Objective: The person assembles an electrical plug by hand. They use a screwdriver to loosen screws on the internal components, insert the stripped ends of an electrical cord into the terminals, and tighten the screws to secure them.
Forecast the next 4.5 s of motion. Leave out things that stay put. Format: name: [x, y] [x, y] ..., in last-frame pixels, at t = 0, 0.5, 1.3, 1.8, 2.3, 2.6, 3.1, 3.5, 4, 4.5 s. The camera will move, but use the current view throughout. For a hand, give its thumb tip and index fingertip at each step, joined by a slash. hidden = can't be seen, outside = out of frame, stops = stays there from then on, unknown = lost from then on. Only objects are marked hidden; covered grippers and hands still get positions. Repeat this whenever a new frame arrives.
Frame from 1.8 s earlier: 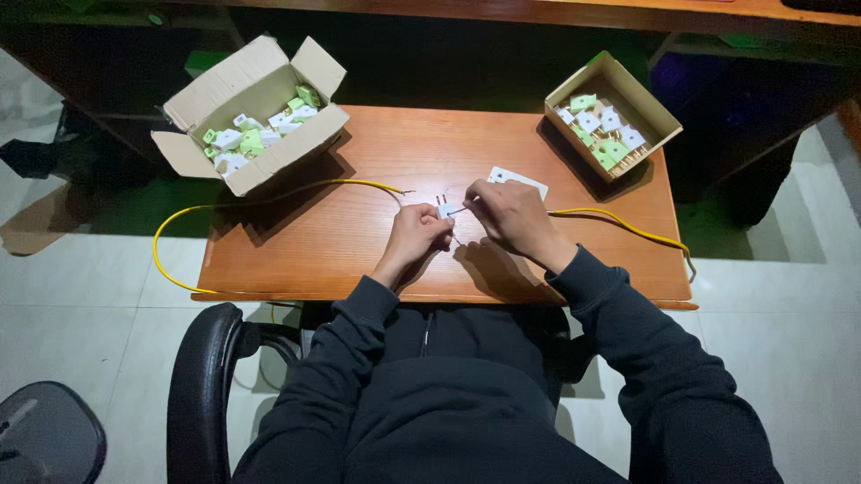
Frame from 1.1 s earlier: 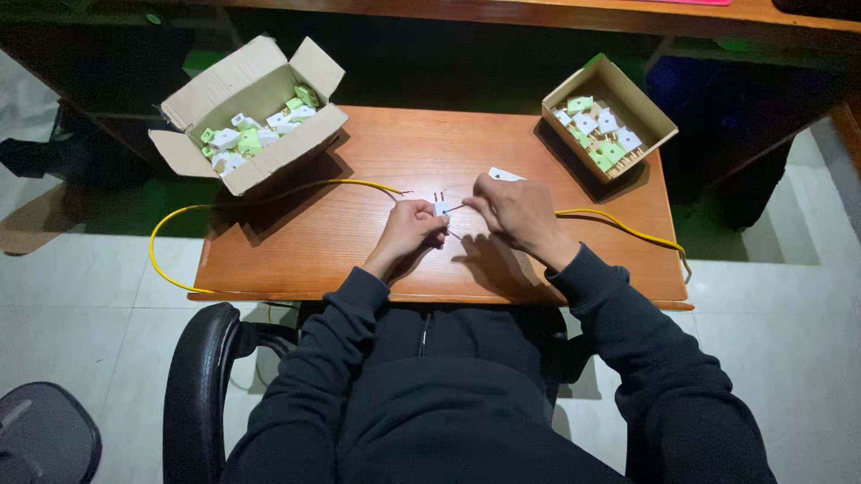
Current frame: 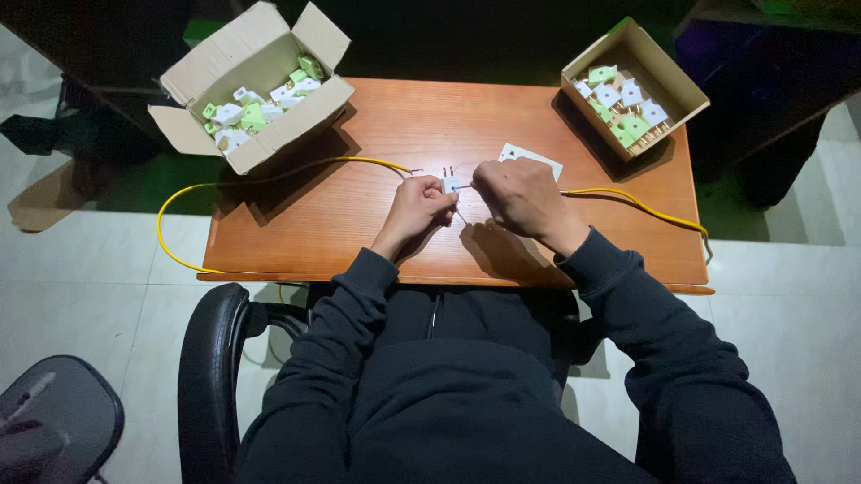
yellow-handled screwdriver: [476, 186] [478, 175] [469, 177] [467, 173] [473, 175] [473, 176] [477, 177] [468, 179] [463, 177] [482, 167]
right hand: [480, 182]/[485, 188] [485, 171]/[493, 174] [481, 185]/[469, 173] [480, 181]/[471, 160] [482, 188]/[475, 169] [487, 185]/[476, 170] [480, 196]/[472, 172] [483, 192]/[466, 166] [481, 190]/[470, 167] [493, 187]/[492, 179]

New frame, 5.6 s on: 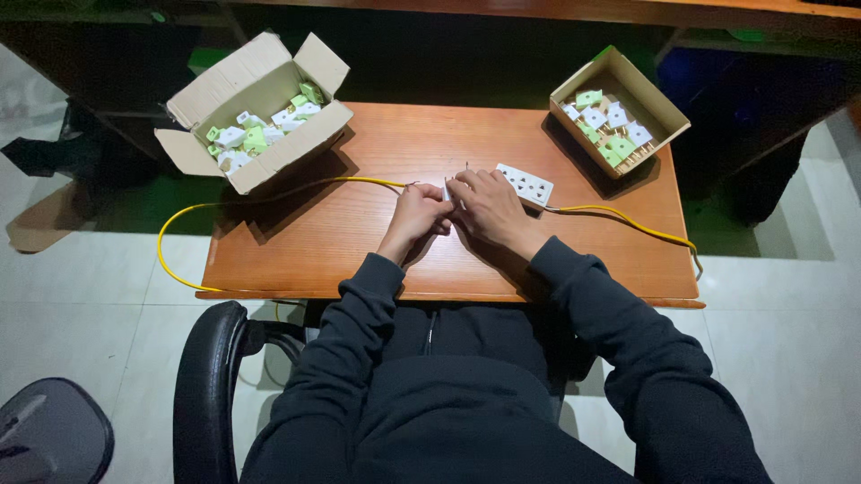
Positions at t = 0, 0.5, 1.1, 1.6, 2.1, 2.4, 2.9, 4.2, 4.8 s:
yellow-handled screwdriver: [467, 168] [467, 168] [467, 168] [467, 168] [467, 168] [467, 168] [467, 168] [473, 200] [477, 200]
white plug body: [448, 192] [448, 195] [443, 197] [443, 210] [446, 214] [445, 214] [448, 218] stops
brass plug pin: hidden hidden hidden [443, 193] hidden hidden hidden [450, 214] [447, 217]
brass plug pin: hidden hidden hidden [451, 196] hidden hidden hidden hidden [459, 217]
left hand: [458, 205]/[450, 202] [446, 196]/[453, 192] [440, 193]/[450, 184] [439, 211]/[449, 195] [440, 216]/[451, 203] [442, 217]/[447, 202] [441, 222]/[442, 211] stops
right hand: [454, 213]/[449, 186] [455, 208]/[451, 178] [453, 208]/[450, 178] [461, 207]/[458, 183] [454, 196]/[447, 186] [453, 201]/[448, 195] [461, 201]/[457, 196] [476, 223]/[477, 212] [488, 195]/[479, 191]

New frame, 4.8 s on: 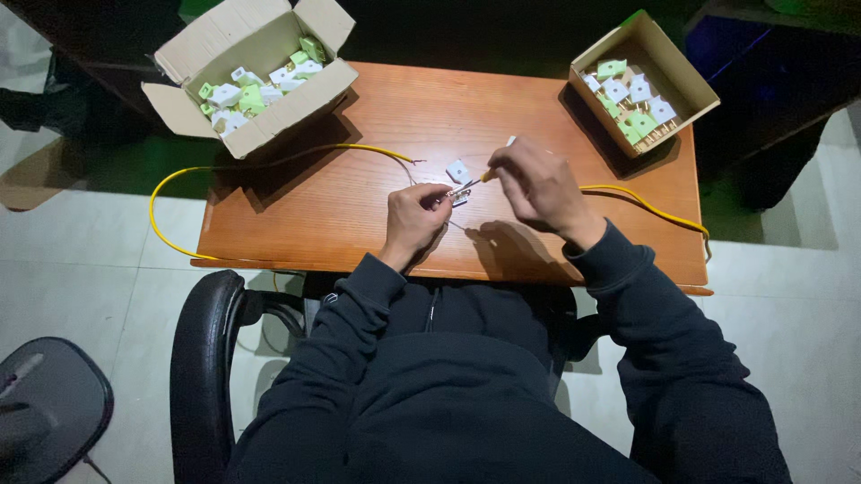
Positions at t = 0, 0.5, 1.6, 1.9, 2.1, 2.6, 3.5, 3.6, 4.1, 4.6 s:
yellow-handled screwdriver: [486, 176] [466, 175] [475, 169] stops
right hand: [498, 171]/[489, 166] [494, 167]/[486, 165] [505, 153]/[506, 157] [505, 151]/[499, 147] [501, 153]/[495, 149] [499, 167]/[497, 142] [504, 151]/[495, 153] stops

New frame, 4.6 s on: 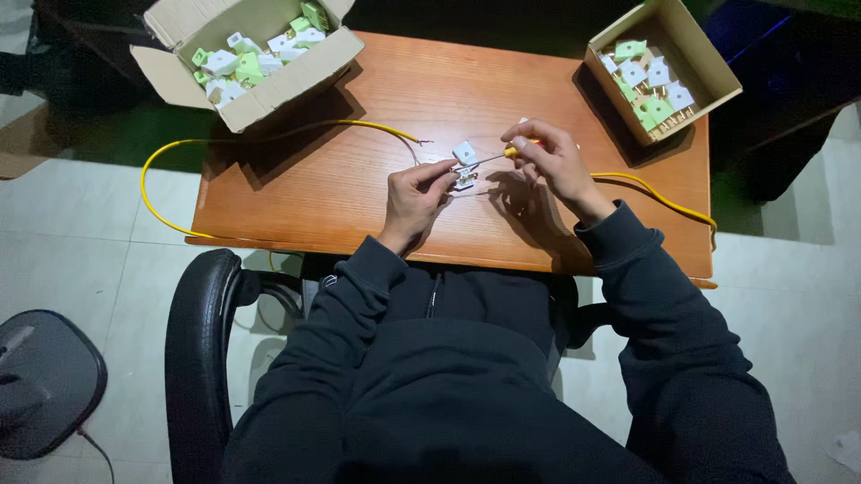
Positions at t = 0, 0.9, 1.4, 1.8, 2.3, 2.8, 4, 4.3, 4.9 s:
brass plug pin: [472, 176] [472, 176] [472, 176] [472, 176] [472, 176] [458, 171] [460, 161] [454, 161] [452, 167]
left hand: [455, 176]/[457, 160] [453, 174]/[456, 162] [451, 171]/[454, 162] [438, 162]/[442, 150] [466, 184]/[465, 169] [461, 172]/[461, 163] [451, 167]/[464, 153] [450, 169]/[455, 144] [460, 173]/[452, 160]
right hand: [516, 139]/[506, 134] [515, 145]/[505, 133] [516, 141]/[502, 131] [529, 131]/[516, 123] [528, 134]/[517, 127] [520, 144]/[507, 137] [517, 153]/[502, 151] stops

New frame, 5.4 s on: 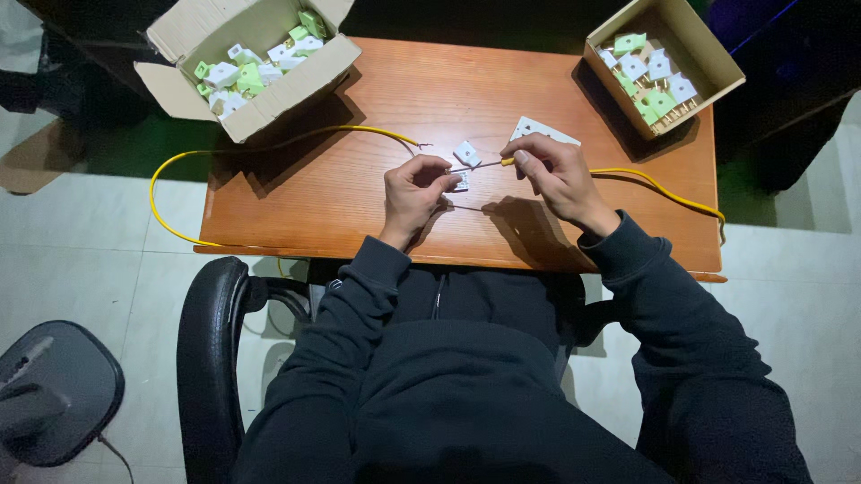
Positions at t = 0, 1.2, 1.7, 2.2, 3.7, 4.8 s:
right hand: [516, 152]/[504, 153] [516, 151]/[504, 140] [515, 149]/[503, 145] [517, 152]/[507, 141] [512, 158]/[501, 147] [479, 191]/[477, 180]

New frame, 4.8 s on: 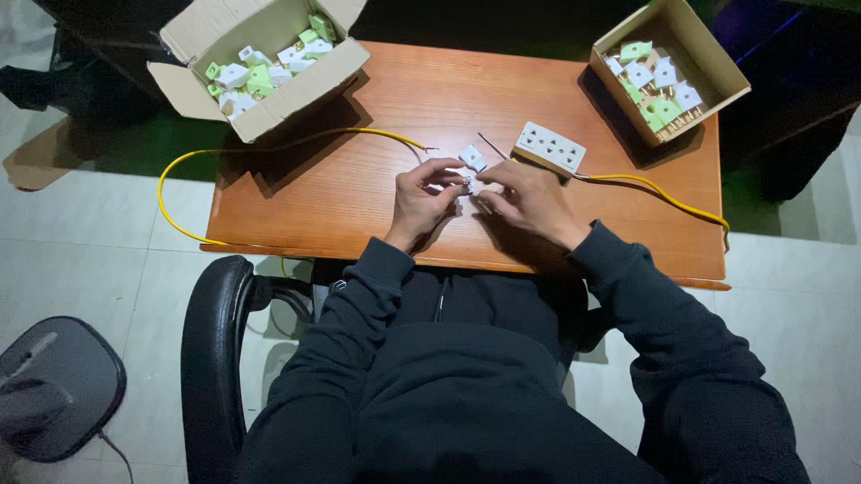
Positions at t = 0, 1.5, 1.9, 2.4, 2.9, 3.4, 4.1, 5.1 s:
yellow electrical cord: [357, 130] [357, 130] [348, 128] [349, 156] [354, 158] stops
brass plug pin: [465, 181] [484, 173] [482, 175] [486, 171] [497, 150] [491, 144] [478, 164] [477, 170]
left hand: [469, 187]/[464, 163] [435, 169]/[435, 165] [424, 175]/[423, 162] [439, 162]/[438, 161] [453, 144]/[458, 137] [464, 160]/[466, 155] [469, 170]/[472, 161] [473, 174]/[473, 167]
right hand: [484, 193]/[482, 183] [492, 178]/[489, 171] [489, 179]/[485, 173] [493, 173]/[492, 165] [508, 148]/[513, 139] [499, 145]/[501, 136] [482, 165]/[478, 161] [486, 167]/[479, 169]

